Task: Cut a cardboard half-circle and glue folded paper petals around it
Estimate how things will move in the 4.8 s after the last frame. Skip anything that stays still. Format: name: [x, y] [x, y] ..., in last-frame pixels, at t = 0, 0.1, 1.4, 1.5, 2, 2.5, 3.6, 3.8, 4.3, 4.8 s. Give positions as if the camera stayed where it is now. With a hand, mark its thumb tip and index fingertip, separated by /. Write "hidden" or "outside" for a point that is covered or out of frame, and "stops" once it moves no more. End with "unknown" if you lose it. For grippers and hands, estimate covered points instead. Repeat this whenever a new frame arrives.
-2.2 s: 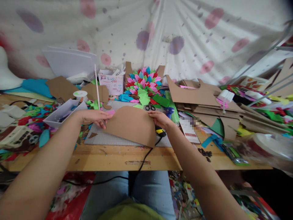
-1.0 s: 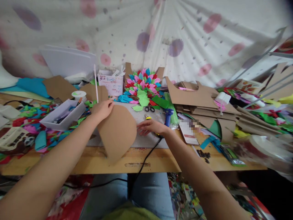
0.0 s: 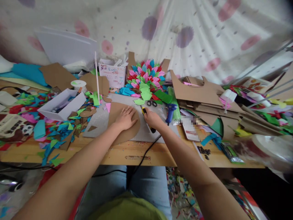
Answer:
brown cardboard half-circle: [123, 124] [123, 124] [124, 124] [124, 124] [124, 124] [124, 124] [123, 124] [122, 123] [117, 125] [118, 120]
black and yellow utility knife: [147, 117] [147, 119] [143, 117] [142, 117] [144, 118] [142, 117] [147, 116] [151, 113] [154, 117] [156, 121]
right hand: [145, 114]/[145, 110] [143, 115]/[143, 109] [143, 117]/[141, 110] [144, 118]/[141, 111] [144, 117]/[142, 113] [143, 116]/[141, 111] [148, 117]/[146, 110] [152, 116]/[151, 108] [145, 116]/[146, 108] [136, 119]/[136, 115]

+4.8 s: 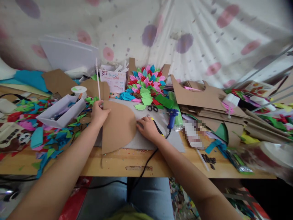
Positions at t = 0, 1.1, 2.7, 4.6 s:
brown cardboard half-circle: [118, 126] [114, 123] [122, 102] [112, 118]
right hand: [137, 125]/[137, 121] [142, 114]/[141, 117] [140, 112]/[142, 114] [145, 120]/[139, 115]

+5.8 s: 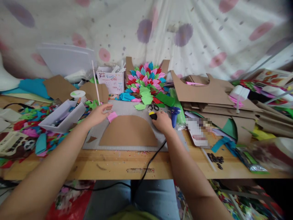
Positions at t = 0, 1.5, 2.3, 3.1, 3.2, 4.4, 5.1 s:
brown cardboard half-circle: [129, 131] [128, 132] [131, 129] [136, 127] [135, 127] [127, 125] [127, 125]
black and yellow utility knife: [153, 116] [166, 128] [166, 128] [166, 128] [166, 128] [166, 128] [154, 117]
pink paper square stack: [112, 116] [112, 116] [112, 116] [112, 117] [111, 116] [109, 100] [108, 100]
left hand: [111, 113]/[113, 106] [113, 117]/[113, 115] [114, 116]/[115, 115] [110, 118]/[112, 110] [110, 118]/[110, 111] [108, 100]/[103, 90] [113, 112]/[115, 107]
right hand: [154, 120]/[155, 115] [147, 121]/[145, 115] [148, 118]/[145, 114] [154, 115]/[150, 112] [153, 115]/[150, 112] [145, 115]/[142, 110] [155, 121]/[156, 118]

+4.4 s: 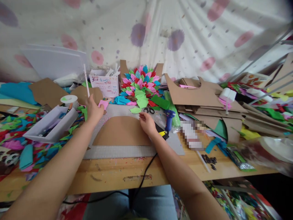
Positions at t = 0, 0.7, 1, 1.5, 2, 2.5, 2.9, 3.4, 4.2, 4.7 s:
black and yellow utility knife: [161, 131] [150, 122] [148, 120] [145, 122] [147, 119] [154, 113] [154, 108] [150, 111] [143, 113] [187, 90]
left hand: [102, 105]/[97, 95] [108, 118]/[110, 112] [108, 118]/[110, 112] [107, 118]/[111, 113] [107, 118]/[110, 113] stops
right hand: [141, 119]/[138, 114] [151, 125]/[152, 122] [150, 113]/[147, 116] [144, 120]/[145, 116] [145, 120]/[147, 111] [155, 123]/[157, 109] [153, 116]/[155, 111] [151, 119]/[152, 111] [146, 121]/[145, 109] [185, 97]/[191, 89]

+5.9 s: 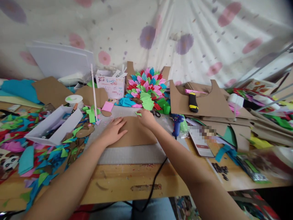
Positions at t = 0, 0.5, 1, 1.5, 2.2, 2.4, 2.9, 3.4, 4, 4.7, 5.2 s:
blue folded paper petal: [128, 103] [128, 103] [127, 106] [127, 124] [127, 130] [126, 131] [123, 130] stops
left hand: [126, 130]/[127, 121] [111, 120]/[116, 117] [114, 118]/[116, 115] [123, 121]/[122, 119] [123, 125]/[127, 117] [123, 125]/[127, 118] [125, 131]/[128, 119] [125, 130]/[128, 120] [125, 129]/[124, 129] stops
right hand: [139, 116]/[137, 113] [131, 110]/[129, 105] [134, 110]/[126, 106] [132, 126]/[130, 122] [133, 128]/[132, 124] [130, 131]/[128, 125] [130, 130]/[130, 129] [130, 130]/[130, 129] stops

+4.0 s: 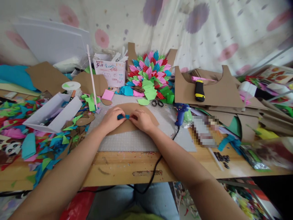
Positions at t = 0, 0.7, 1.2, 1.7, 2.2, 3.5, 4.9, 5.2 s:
blue folded paper petal: [124, 117] [123, 116] [124, 116] [124, 116] [123, 115] [125, 114] [121, 114] [126, 109]
left hand: [125, 118]/[124, 118] [125, 117]/[124, 116] [125, 117]/[124, 116] [125, 116]/[125, 116] [126, 116]/[126, 114] [125, 115]/[125, 115] [124, 110]/[124, 107] [111, 104]/[114, 105]

